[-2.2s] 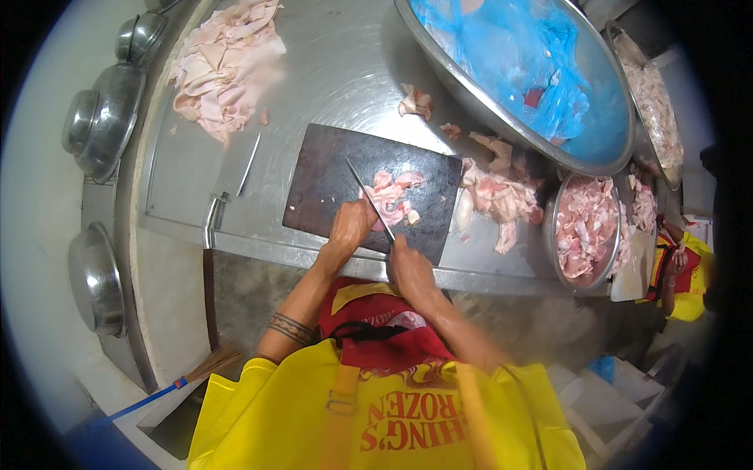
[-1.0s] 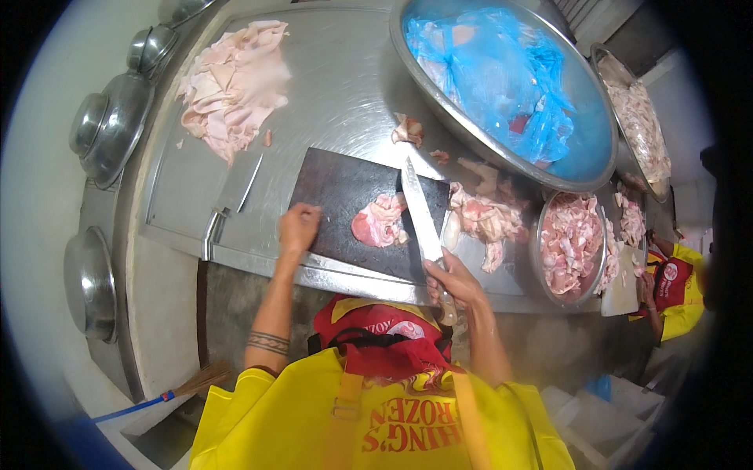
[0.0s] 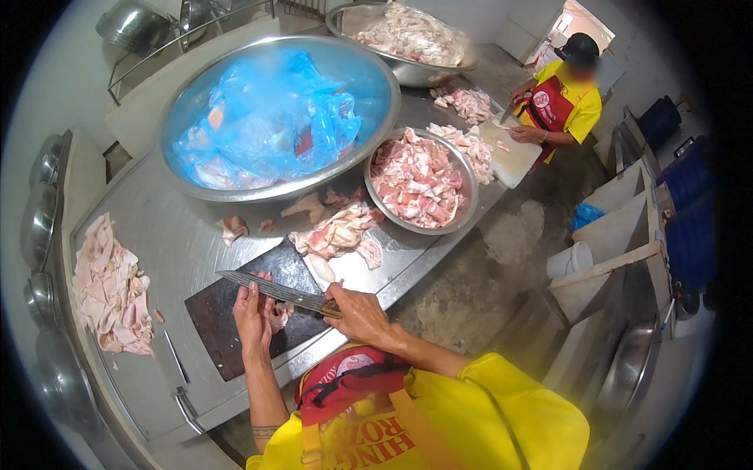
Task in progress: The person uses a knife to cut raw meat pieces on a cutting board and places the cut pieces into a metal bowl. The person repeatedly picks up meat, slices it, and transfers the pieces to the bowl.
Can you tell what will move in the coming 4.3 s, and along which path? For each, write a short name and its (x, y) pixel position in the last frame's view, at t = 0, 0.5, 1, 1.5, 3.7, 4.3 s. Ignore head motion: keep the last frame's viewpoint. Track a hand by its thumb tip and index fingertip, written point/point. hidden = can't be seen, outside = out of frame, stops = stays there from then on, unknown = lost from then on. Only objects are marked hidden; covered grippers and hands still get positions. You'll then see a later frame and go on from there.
long kitchen knife: (286, 294) (298, 304) (330, 254) (300, 293) (308, 307) (329, 284)
large fatty piece of raw meat: (277, 313) (270, 306) (299, 266) (304, 289) (299, 291) (301, 281)
left hand: (252, 283)/(259, 273) (269, 320)/(255, 321) (288, 271)/(286, 269) (290, 298)/(288, 310) (290, 306)/(290, 317) (261, 296)/(265, 307)
right hand: (328, 318)/(334, 295) (332, 320)/(337, 311) (358, 279)/(350, 274) (329, 314)/(332, 309) (350, 334)/(343, 325) (363, 300)/(363, 293)

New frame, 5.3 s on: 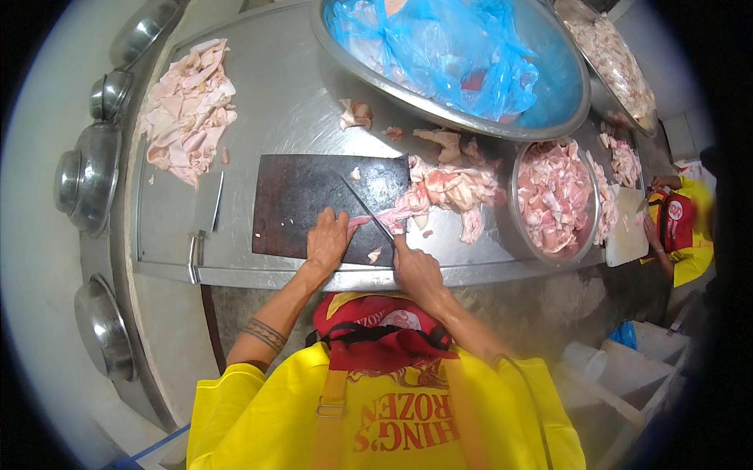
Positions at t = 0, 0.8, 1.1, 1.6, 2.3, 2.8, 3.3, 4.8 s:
long kitchen knife: (371, 214) (383, 231) (332, 210) (377, 240) (348, 226) (376, 244) (448, 216) (418, 204)
large fatty piece of raw meat: (398, 214) (386, 200) (381, 204) (376, 214) (378, 206) (381, 205) (392, 210) (335, 120)
left hand: (353, 226)/(342, 224) (331, 223)/(320, 214) (326, 233)/(320, 232) (316, 219)/(308, 210) (339, 245)/(331, 249) (316, 226)/(302, 225) (386, 214)/(376, 193) (314, 223)/(313, 214)
right hand: (401, 256)/(403, 250) (411, 273)/(415, 267) (372, 254)/(370, 243) (410, 279)/(413, 274) (382, 266)/(385, 260) (396, 273)/(393, 269) (447, 250)/(449, 245) (429, 243)/(433, 242)

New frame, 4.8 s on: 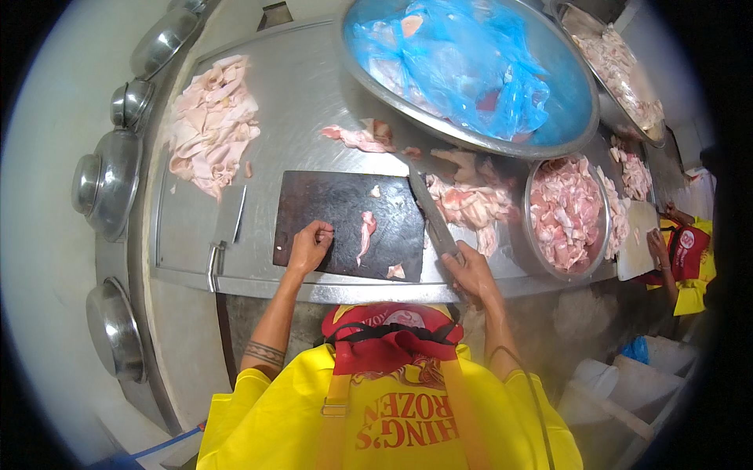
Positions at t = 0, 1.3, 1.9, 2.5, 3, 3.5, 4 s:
long kitchen knife: (435, 221) (444, 239) (420, 268) (433, 245) (441, 250) (430, 249) (434, 252)
red meat piece with white fat edge: hidden hidden hidden (409, 170) (399, 186) (375, 207) (381, 215)
left hand: (335, 238)/(333, 229) (380, 282)/(387, 273) (445, 203)/(449, 190) (390, 186)/(397, 158) (381, 183)/(386, 171) (369, 215)/(368, 211) (374, 228)/(372, 227)
right hand: (445, 259)/(449, 258) (449, 277)/(451, 269) (443, 298)/(443, 287) (444, 283)/(450, 274) (453, 292)/(457, 288) (434, 300)/(439, 282) (438, 295)/(441, 299)

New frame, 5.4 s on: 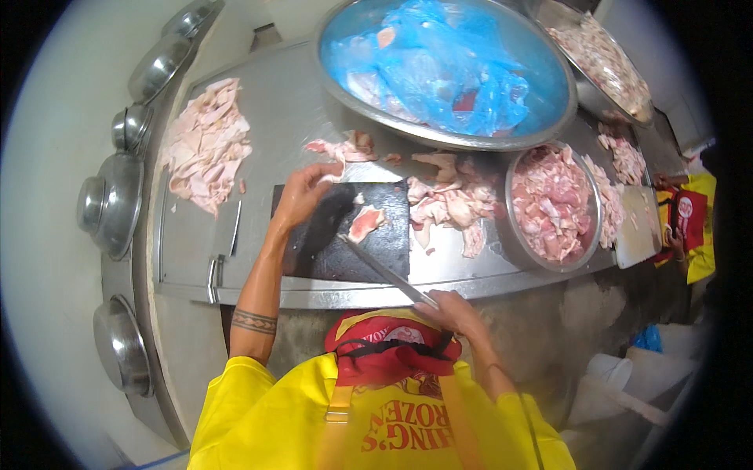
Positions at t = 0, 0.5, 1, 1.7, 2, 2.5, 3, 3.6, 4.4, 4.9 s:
long kitchen knife: (389, 275) (386, 240) (403, 243) (402, 241) (397, 251) (416, 240) (413, 244) (397, 239) (405, 245) (430, 253)
dark cutting board: (341, 231) (341, 231) (341, 231) (341, 231) (341, 231) (341, 231) (338, 237) (341, 238) (344, 249) (344, 249)
oblong pale pink meat piece: (331, 175) (319, 224) (349, 239) (370, 247) (372, 246) (385, 249) (387, 258) (387, 258) (393, 264) (382, 275)
left hand: (330, 189)/(338, 176) (321, 233)/(309, 224) (354, 245)/(346, 241) (369, 271)/(364, 263) (367, 255)/(357, 250) (385, 257)/(372, 252) (280, 246)/(263, 258) (284, 259)/(268, 279) (394, 269)/(384, 257) (379, 281)/(367, 261)
right hand: (418, 305)/(429, 304) (409, 272)/(425, 273) (419, 279)/(421, 274) (419, 278)/(420, 275) (420, 287)/(423, 281) (438, 273)/(438, 270) (428, 285)/(434, 286) (413, 284)/(420, 277) (424, 290)/(426, 278) (434, 298)/(436, 298)

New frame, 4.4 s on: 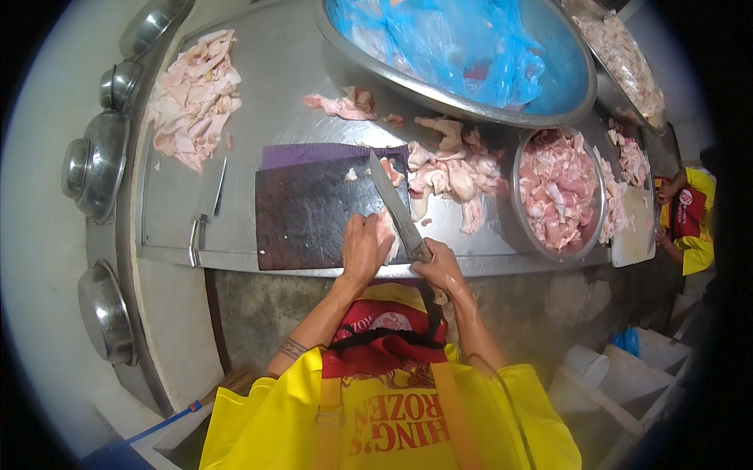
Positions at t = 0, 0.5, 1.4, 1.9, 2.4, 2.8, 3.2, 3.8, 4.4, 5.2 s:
long kitchen knife: (400, 213) (426, 224) (407, 252) (368, 249) (360, 231) (379, 278) (386, 245) (343, 244) (429, 246) (429, 230)
oblong pale pink meat piece: (387, 234) (375, 245) (357, 237) (353, 240) (346, 235) (327, 201) (321, 220) (321, 222) (355, 225) hidden
left hand: (387, 238)/(377, 224) (369, 249)/(358, 228) (361, 225)/(354, 218) (355, 230)/(349, 233) (347, 221)/(345, 226) (331, 187)/(326, 192) (330, 225)/(324, 215) (322, 211)/(321, 214) (372, 233)/(362, 223) (324, 120)/(321, 124)
right hand: (416, 263)/(419, 250) (427, 273)/(428, 273) (394, 295)/(398, 293) (367, 302)/(378, 301) (363, 282)/(372, 283) (383, 326)/(396, 323) (386, 291)/(399, 288) (357, 295)/(367, 293) (420, 295)/(426, 295) (440, 275)/(445, 268)

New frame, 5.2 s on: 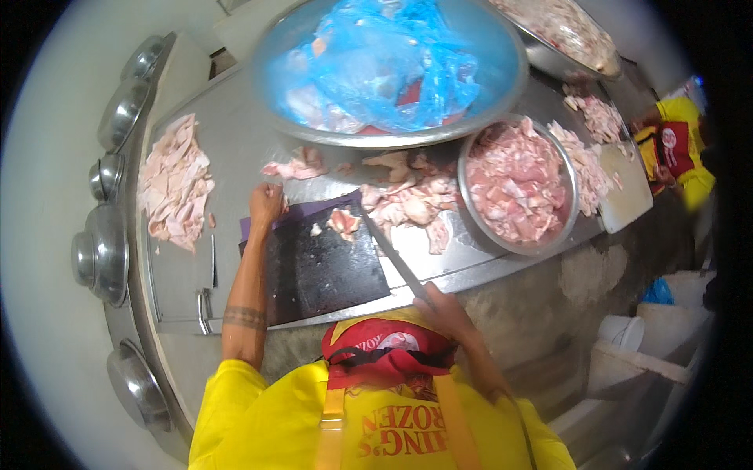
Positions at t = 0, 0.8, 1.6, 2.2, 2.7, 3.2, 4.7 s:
long kitchen knife: (398, 261) (358, 286) (390, 256) (370, 255) (393, 243) stops
red meat piece with white fat edge: (344, 222) (347, 228) (316, 207) (326, 249) (332, 239) (340, 251) (324, 253)
left hand: (284, 184)/(283, 188) (350, 216)/(345, 208) (325, 217)/(328, 210) (328, 257)/(329, 252) (334, 247)/(324, 248) (344, 243)/(336, 238) (330, 255)/(318, 254)
right hand: (417, 300)/(423, 292) (391, 314)/(396, 303) (401, 294)/(409, 296) (390, 290)/(399, 290) (408, 279)/(414, 281) (403, 286)/(408, 283) (405, 282)/(414, 277)

